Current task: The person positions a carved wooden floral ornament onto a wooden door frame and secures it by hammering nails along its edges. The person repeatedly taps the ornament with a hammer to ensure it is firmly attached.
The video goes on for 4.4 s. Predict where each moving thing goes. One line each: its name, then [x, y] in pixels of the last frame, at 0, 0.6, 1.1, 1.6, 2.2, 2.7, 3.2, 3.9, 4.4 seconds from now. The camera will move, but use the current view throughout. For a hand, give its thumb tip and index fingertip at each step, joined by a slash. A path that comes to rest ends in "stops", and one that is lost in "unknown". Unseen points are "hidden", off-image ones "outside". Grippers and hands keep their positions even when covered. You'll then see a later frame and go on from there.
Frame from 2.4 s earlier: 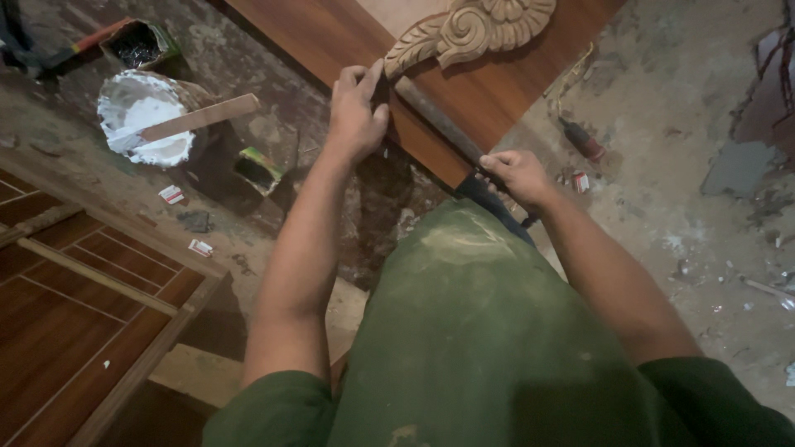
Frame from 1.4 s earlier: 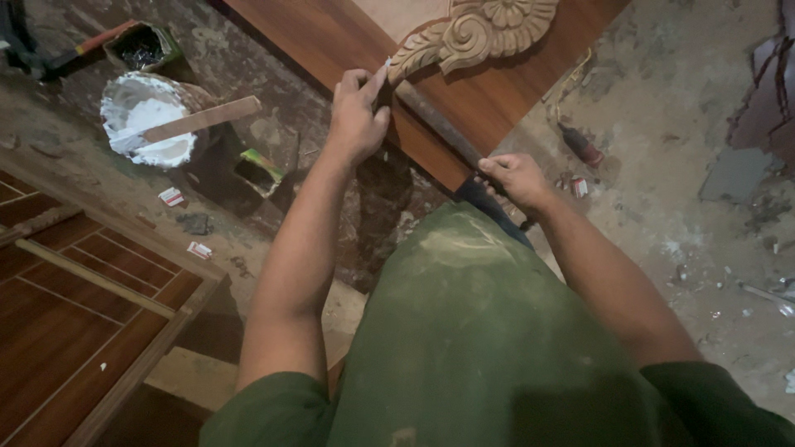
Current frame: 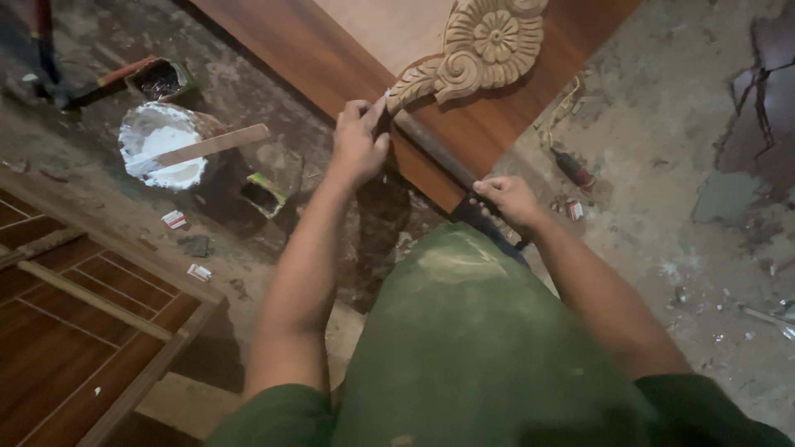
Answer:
claw hammer with dark wooden handle: [461, 175] [461, 175] [463, 177] [499, 183] [628, 100] [630, 73] [642, 66] [645, 64] [636, 63]
left hand: [384, 137]/[382, 101] [384, 138]/[384, 98] [385, 139]/[386, 100] [370, 133]/[366, 97] [403, 175]/[391, 149] [427, 192]/[364, 175] [431, 187]/[366, 170] stops
right hand: [476, 186]/[475, 199] [476, 186]/[474, 199] [479, 191]/[479, 204] [515, 205]/[510, 215] [645, 119]/[633, 129] [649, 86]/[637, 105] [656, 80]/[647, 99] [657, 72]/[648, 89] [650, 73]/[645, 87]

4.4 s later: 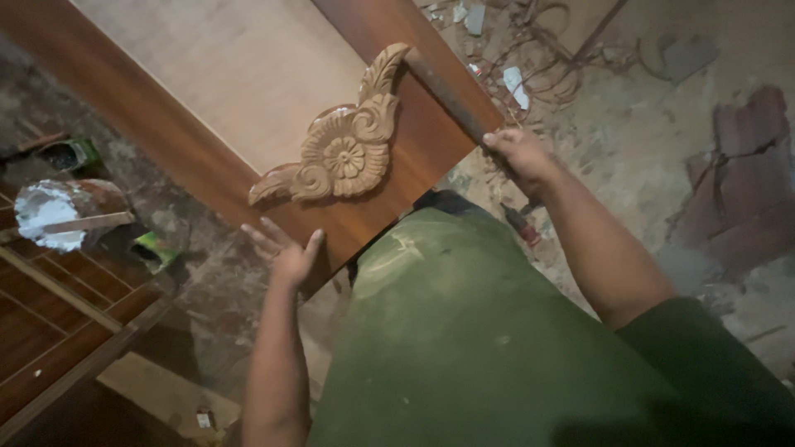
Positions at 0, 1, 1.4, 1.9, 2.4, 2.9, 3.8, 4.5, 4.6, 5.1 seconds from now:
claw hammer with dark wooden handle: [476, 129] [382, 232] [369, 225] [369, 220] [367, 218] [368, 221] [365, 220] [428, 229] [438, 230] [493, 238]
left hand: [320, 233]/[257, 219] [267, 167]/[266, 152] [271, 170]/[268, 149] [278, 174]/[273, 149] [278, 174]/[279, 153] [284, 169]/[280, 154] stops
right hand: [486, 138]/[487, 148] [400, 244]/[399, 246] [383, 234]/[382, 238] [380, 229]/[382, 236] [379, 228]/[379, 235] [378, 229]/[378, 235] [376, 229]/[376, 233] [430, 286]/[428, 286] [437, 283]/[437, 282] [475, 231]/[491, 221]

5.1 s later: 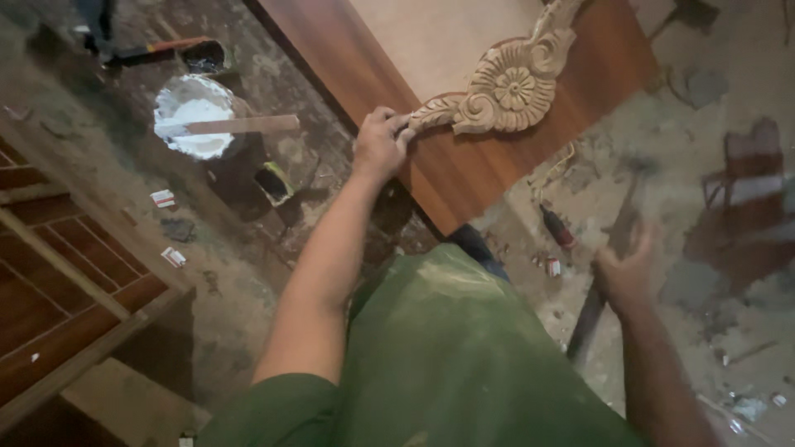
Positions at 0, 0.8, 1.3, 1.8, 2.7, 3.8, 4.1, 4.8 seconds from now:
claw hammer with dark wooden handle: [611, 255] [486, 185] [476, 176] [514, 204] [478, 170] [527, 218] [473, 171] [483, 182]
right hand: [593, 243]/[609, 237] [491, 230]/[507, 203] [484, 225]/[491, 191] [494, 226]/[502, 198] [486, 214]/[494, 178] [493, 221]/[499, 192] [485, 218]/[488, 199] [491, 218]/[497, 185]

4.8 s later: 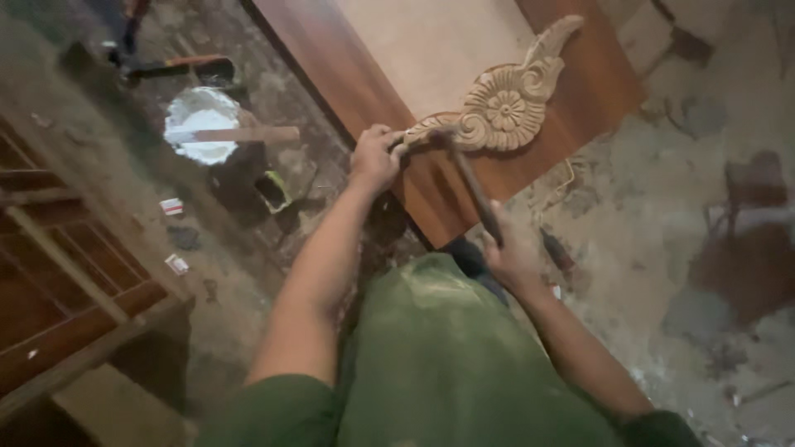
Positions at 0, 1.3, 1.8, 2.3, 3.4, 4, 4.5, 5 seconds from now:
claw hammer with dark wooden handle: [478, 196] [577, 174] [583, 158] [588, 158] [494, 231] [458, 227] [458, 221] [462, 212]
left hand: [401, 144]/[401, 129] [421, 232]/[397, 177] [429, 247]/[378, 196] [426, 249]/[377, 197] [367, 239]/[338, 200] [373, 257]/[349, 211] [374, 255]/[350, 209] [380, 244]/[355, 205]
right hand: [486, 232]/[492, 200] [590, 194]/[583, 208] [596, 177]/[586, 183] [598, 168]/[590, 172] [511, 248]/[504, 249] [468, 239]/[462, 244] [467, 232]/[462, 235] [471, 225]/[467, 231]

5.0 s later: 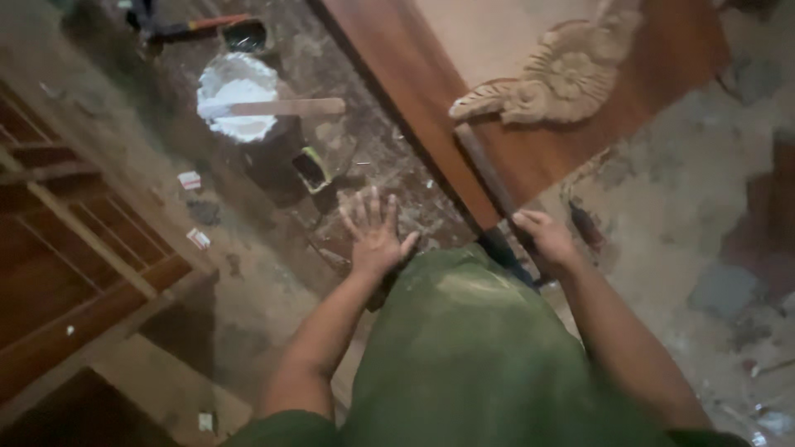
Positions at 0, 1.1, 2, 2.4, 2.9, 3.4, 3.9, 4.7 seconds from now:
claw hammer with dark wooden handle: [504, 201] [503, 204] [674, 199] [780, 163] [734, 73] [575, 56] [502, 96] [494, 68]
left hand: [417, 236]/[391, 195] [415, 237]/[392, 198] [591, 234]/[581, 217] [674, 227]/[652, 213] [459, 173]/[438, 159] [451, 171]/[430, 156] [454, 170]/[440, 153] [450, 169]/[437, 155]
right hand: [516, 216]/[509, 221] [516, 220]/[513, 229] [668, 226]/[682, 225] [727, 190]/[731, 170] [735, 101]/[746, 81] [604, 73]/[589, 39] [520, 91]/[492, 84] [523, 59]/[484, 61]

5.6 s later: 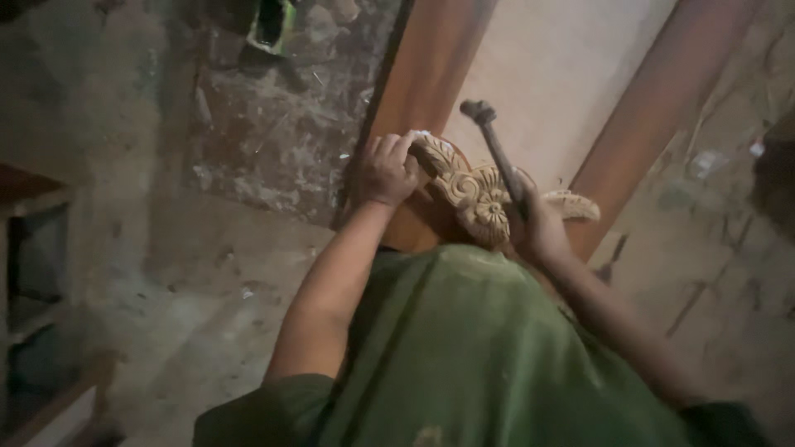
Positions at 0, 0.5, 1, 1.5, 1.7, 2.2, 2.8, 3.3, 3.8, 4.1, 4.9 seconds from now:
claw hammer with dark wooden handle: [508, 176] [490, 200] [481, 191] [580, 230] [576, 238] [629, 277] [608, 334] [610, 339] [592, 332] [569, 317] [520, 306]
left hand: [406, 150]/[410, 129] [400, 145]/[405, 125] [406, 148]/[412, 127] [419, 142]/[421, 142] [444, 145]/[444, 146] [484, 188]/[484, 186] [580, 274]/[623, 250] [565, 242]/[593, 199] [530, 253]/[543, 209] [463, 269]/[479, 233] [306, 159]/[306, 147]
right hand: [503, 206]/[515, 167] [490, 213]/[487, 190] [497, 227]/[490, 187] [567, 242]/[576, 229] [568, 253]/[580, 238] [612, 283]/[620, 277] [585, 339]/[582, 342] [584, 351]/[583, 349] [574, 346]/[578, 343] [552, 330]/[559, 325] [495, 299]/[492, 317]

